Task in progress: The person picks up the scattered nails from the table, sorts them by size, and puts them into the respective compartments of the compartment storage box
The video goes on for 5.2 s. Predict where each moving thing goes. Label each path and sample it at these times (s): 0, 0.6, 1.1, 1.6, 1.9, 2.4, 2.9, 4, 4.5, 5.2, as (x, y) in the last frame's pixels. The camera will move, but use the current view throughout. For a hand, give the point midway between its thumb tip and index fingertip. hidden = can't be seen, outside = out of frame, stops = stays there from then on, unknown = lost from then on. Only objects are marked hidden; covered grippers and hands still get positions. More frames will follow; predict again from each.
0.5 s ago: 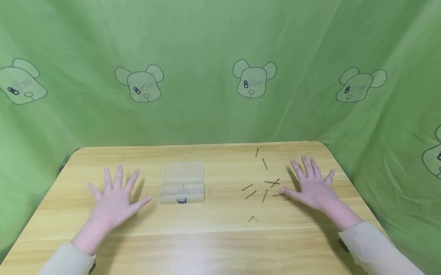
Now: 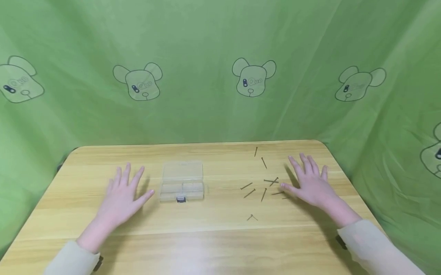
long dark nail: (264, 163) (264, 163) (264, 163) (264, 163) (264, 163) (264, 162) (265, 160) (265, 158) (254, 158) (222, 165)
left hand: (160, 178) (167, 177) (169, 180) (171, 184) (172, 186) (173, 190) stops
right hand: (295, 168) (289, 157) (282, 152) (278, 155) (277, 157) (275, 159) (275, 160) (277, 158) (265, 159) (235, 165)

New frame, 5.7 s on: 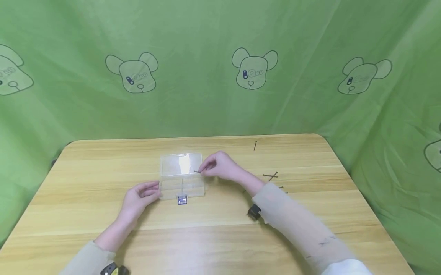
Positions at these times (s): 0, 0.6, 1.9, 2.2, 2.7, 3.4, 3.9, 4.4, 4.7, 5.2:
long dark nail: (197, 172) (191, 180) (193, 180) stops
right hand: (212, 172) (204, 179) (205, 176) (213, 166) (235, 154) (258, 145) (265, 142) (266, 141) (265, 143) (266, 146)

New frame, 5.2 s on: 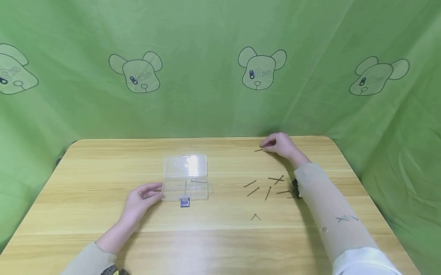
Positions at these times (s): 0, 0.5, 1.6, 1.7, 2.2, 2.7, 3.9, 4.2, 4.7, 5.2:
long dark nail: (260, 150) (260, 149) (238, 146) (235, 147) (214, 157) (199, 173) (196, 181) stops
right hand: (272, 148) (273, 149) (253, 147) (249, 148) (229, 157) (214, 173) (209, 182) (217, 175) (234, 170) (247, 171)

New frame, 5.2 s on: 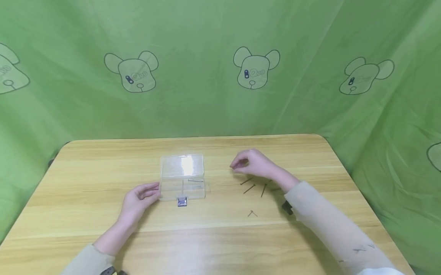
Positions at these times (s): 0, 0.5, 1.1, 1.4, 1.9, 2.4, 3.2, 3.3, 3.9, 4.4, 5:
long dark nail: (246, 181) (246, 181) (245, 182) (244, 182) (243, 181) (239, 177) (212, 170) (208, 170) (193, 175) (191, 180) (193, 181)
right hand: (243, 169) (253, 176) (256, 180) (256, 180) (256, 180) (251, 177) (227, 170) (223, 170) (207, 174) (204, 179) (204, 180)

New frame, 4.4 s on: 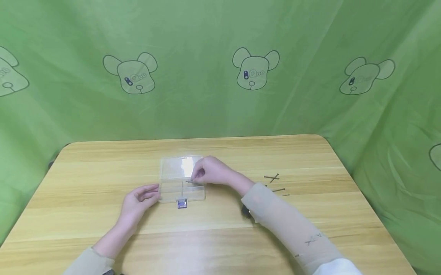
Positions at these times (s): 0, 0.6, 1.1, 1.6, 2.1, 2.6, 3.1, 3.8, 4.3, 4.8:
right hand: (204, 181) (204, 182) (205, 180) (220, 172) (237, 171) (251, 174) (260, 181) (264, 186) stops

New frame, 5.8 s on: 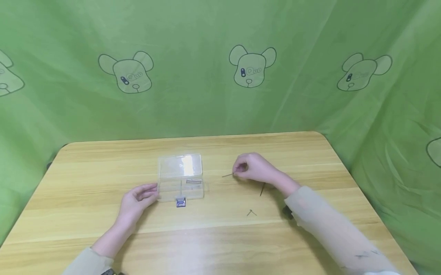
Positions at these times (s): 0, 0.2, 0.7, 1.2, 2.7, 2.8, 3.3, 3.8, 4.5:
long dark nail: (228, 175) (221, 173) (204, 174) (195, 178) (194, 183) stops
right hand: (245, 174) (238, 172) (221, 172) (211, 177) (215, 172) (218, 171) (232, 166) (250, 164) (273, 168)

